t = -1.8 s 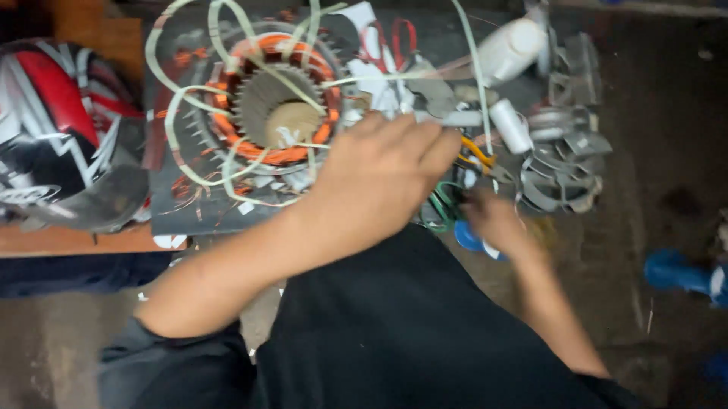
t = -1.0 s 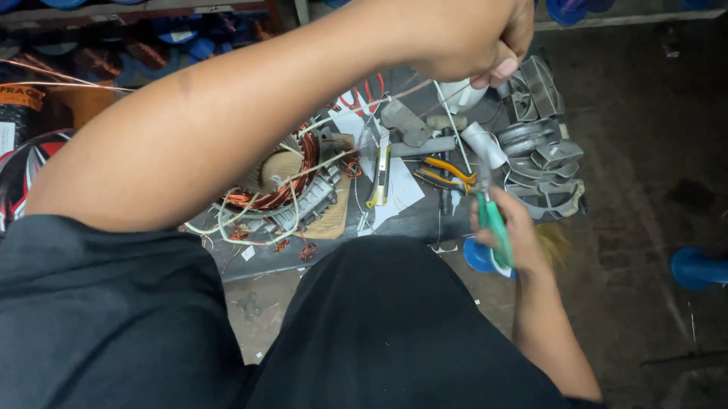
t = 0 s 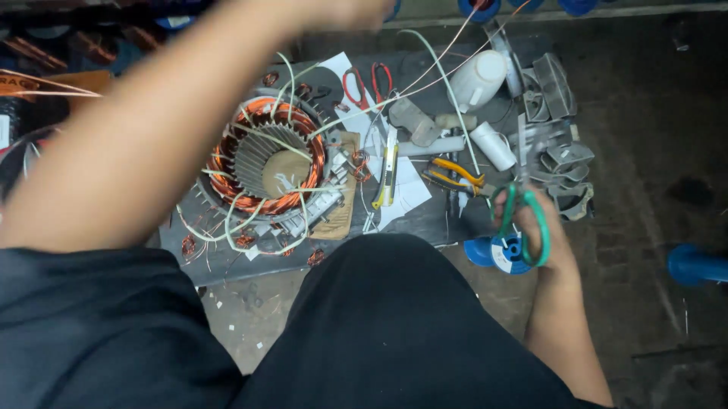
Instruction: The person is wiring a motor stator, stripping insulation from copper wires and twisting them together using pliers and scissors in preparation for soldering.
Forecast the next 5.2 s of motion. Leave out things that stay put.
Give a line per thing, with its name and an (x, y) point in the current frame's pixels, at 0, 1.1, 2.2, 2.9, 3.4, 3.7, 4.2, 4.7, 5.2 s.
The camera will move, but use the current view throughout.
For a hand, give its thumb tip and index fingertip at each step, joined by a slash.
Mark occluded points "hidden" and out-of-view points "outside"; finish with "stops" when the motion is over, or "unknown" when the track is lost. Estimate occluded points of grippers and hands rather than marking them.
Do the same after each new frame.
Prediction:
green-handled scissors: (522, 204) (526, 177) (493, 170) (486, 169) stops
motor stator with copper windings: (271, 162) (271, 162) (271, 162) (284, 149) (261, 162) (261, 162) (261, 162) (261, 162) (273, 167)
sleeved copper lead wire: (409, 91) (409, 91) (409, 91) (359, 149) (324, 188) (311, 234) (344, 192) (366, 176) (366, 176)
left hand: (375, 45)/(359, 44) (553, 66)/(575, 47) (382, 173)/(423, 148) (309, 247)/(292, 229) (310, 205)/(303, 194) (305, 238)/(289, 224) (323, 215)/(300, 213) (205, 276)/(197, 266) (267, 234)/(247, 205)
right hand: (517, 210)/(497, 202) (501, 194)/(508, 177) (488, 170)/(505, 159) (355, 150)/(347, 138) (338, 190)/(325, 183) (374, 191)/(350, 180) (336, 191)/(335, 182) (366, 117)/(358, 106) (341, 130)/(336, 124)

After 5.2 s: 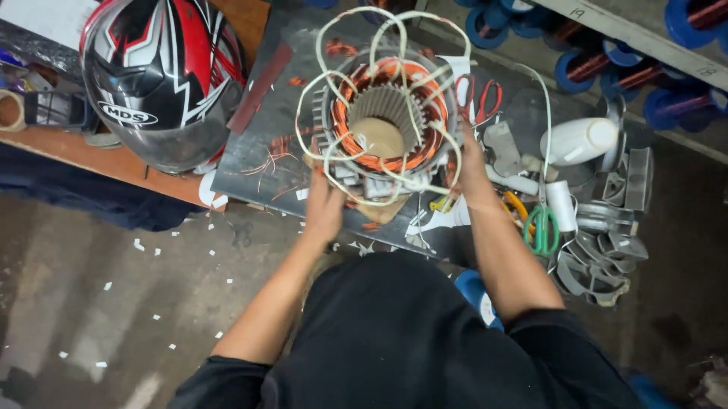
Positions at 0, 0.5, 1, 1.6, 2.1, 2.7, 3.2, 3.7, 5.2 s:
short white insulation sleeve: hidden hidden hidden hidden hidden hidden hidden (521, 209) (639, 211)
sleeved copper lead wire: (449, 171) (449, 171) (456, 173) (418, 167) (422, 188) (411, 176) stops
left hand: (342, 178)/(335, 142) (340, 195)/(340, 181) (402, 177)/(403, 177) (413, 175)/(423, 169) (418, 186)/(426, 186) (390, 195)/(382, 159) (433, 206)/(429, 179) (542, 215)/(570, 207) (522, 198)/(551, 184)
right hand: (448, 118)/(441, 110) (492, 189)/(495, 179) (491, 169)/(488, 165) (438, 166)/(441, 170) (433, 187)/(440, 185) (444, 213)/(439, 208) (432, 221)/(434, 220) (517, 217)/(518, 206) (614, 205)/(628, 204)

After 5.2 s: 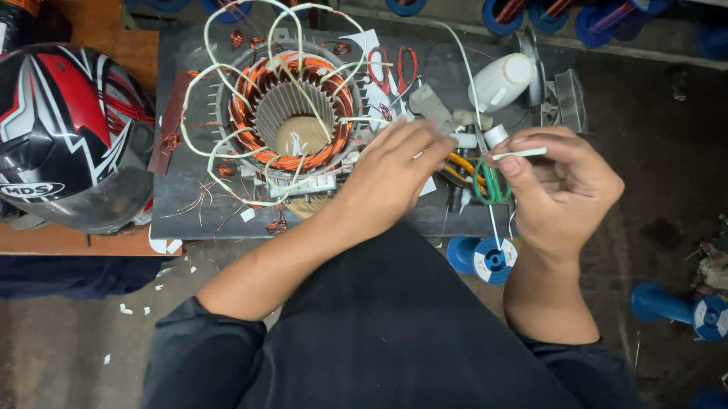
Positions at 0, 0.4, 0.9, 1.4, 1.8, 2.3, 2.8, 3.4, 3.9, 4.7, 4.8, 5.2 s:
short white insulation sleeve: (520, 153) (471, 142) (436, 120) (429, 125) (413, 117) (400, 112) (394, 111) (368, 140) (363, 133) (354, 122) (343, 130) (325, 128)
sleeved copper lead wire: (301, 187) (301, 187) (301, 187) (301, 187) (301, 187) (301, 187) (301, 187) (357, 179) (353, 164) (349, 143) (335, 142) (326, 172)
left hand: (428, 169)/(449, 148) (412, 139)/(415, 104) (404, 124)/(405, 122) (401, 124)/(405, 125) (382, 120)/(389, 118) (366, 117)/(371, 114) (361, 117)/(364, 119) (338, 204)/(332, 168) (440, 120)/(442, 109) (326, 165)/(325, 154) (328, 158)/(331, 153) (318, 160)/(326, 161)
right hand: (496, 154)/(510, 149) (456, 143)/(465, 139) (435, 121)/(450, 117) (421, 127)/(431, 122) (404, 121)/(414, 115) (400, 113)/(408, 106) (380, 115)/(385, 107) (406, 165)/(414, 148) (429, 117)/(431, 116) (395, 114)/(399, 112) (367, 149)/(372, 143) (324, 181)/(328, 175)

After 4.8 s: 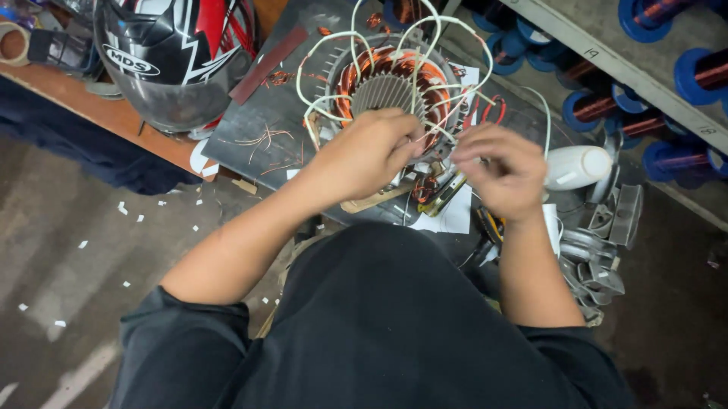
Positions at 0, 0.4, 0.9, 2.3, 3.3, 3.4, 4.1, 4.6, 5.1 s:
sleeved copper lead wire: (421, 141) (405, 162) (396, 157) (405, 160) (408, 166) stops
left hand: (416, 150)/(419, 148) (411, 147)/(418, 151) (395, 151)/(418, 122) (345, 151)/(351, 139) (396, 153)/(399, 157) (396, 163)/(399, 160) (392, 158)/(399, 158) (395, 155)/(397, 153) (402, 164)/(407, 155)
right hand: (457, 158)/(463, 155) (412, 166)/(416, 164) (398, 160)/(402, 157) (423, 148)/(422, 152) (416, 158)/(423, 174) (414, 157)/(421, 173) (410, 164)/(414, 170) (422, 161)/(427, 166) (421, 160)/(424, 164)

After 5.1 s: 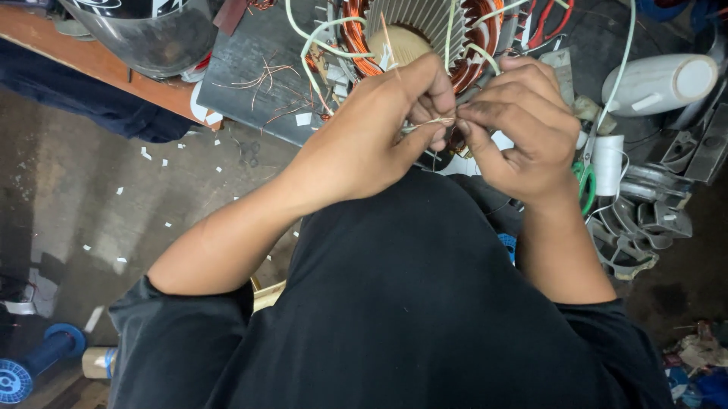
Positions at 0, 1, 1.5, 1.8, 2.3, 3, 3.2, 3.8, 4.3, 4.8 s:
short white insulation sleeve: (486, 57) (486, 57) (486, 57) (486, 57) (486, 57) (489, 63) (491, 65) (494, 70) (487, 65) (486, 66)
sleeved copper lead wire: (446, 119) (450, 122) (449, 126) (454, 116) (460, 104) (453, 89) (461, 102) stops
left hand: (434, 125)/(441, 117) (423, 127)/(420, 114) (435, 125)/(442, 120) (449, 118)/(445, 114) (440, 114)/(435, 117) (440, 118)/(443, 116) (440, 119)/(452, 118) (448, 96)/(452, 95) (430, 94)/(440, 93) (440, 104)/(449, 89)
right hand: (459, 115)/(463, 118) (459, 118)/(466, 126) (457, 121)/(454, 125) (453, 130)/(465, 124) (493, 80)/(486, 100) (459, 87)/(462, 75) (469, 87)/(453, 78) (445, 111)/(445, 43) (469, 129)/(465, 120) (481, 91)/(492, 91)

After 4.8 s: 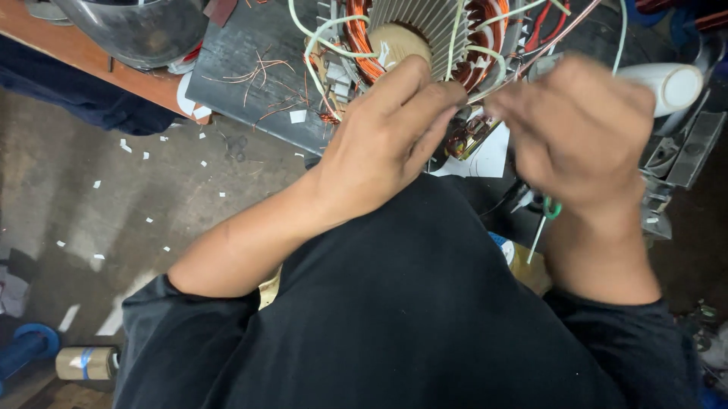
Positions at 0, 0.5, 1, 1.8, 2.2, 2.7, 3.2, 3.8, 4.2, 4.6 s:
short white insulation sleeve: (499, 70) (492, 67) (483, 62) (467, 93) (468, 84) (487, 64) (454, 82) (492, 63) (451, 84) (473, 69)
sleeved copper lead wire: (466, 105) (443, 77) (447, 89) (447, 91) (446, 89) (453, 99) (435, 69) (452, 103) (423, 79) (439, 90)
left hand: (450, 108)/(460, 93) (432, 98)/(441, 91) (431, 95)/(438, 91) (422, 106)/(432, 114) (428, 95)/(436, 96) (441, 92)/(443, 95) (416, 98)/(432, 82) (436, 91)/(438, 91) (407, 97)/(425, 99) (422, 87)/(421, 91)
right hand: (490, 95)/(500, 95) (444, 53)/(468, 48) (497, 46)/(494, 42) (444, 43)/(462, 42) (461, 40)/(481, 34) (496, 131)/(496, 129) (440, 58)/(463, 67) (461, 132)/(468, 131) (418, 60)/(452, 60) (478, 67)/(474, 72)

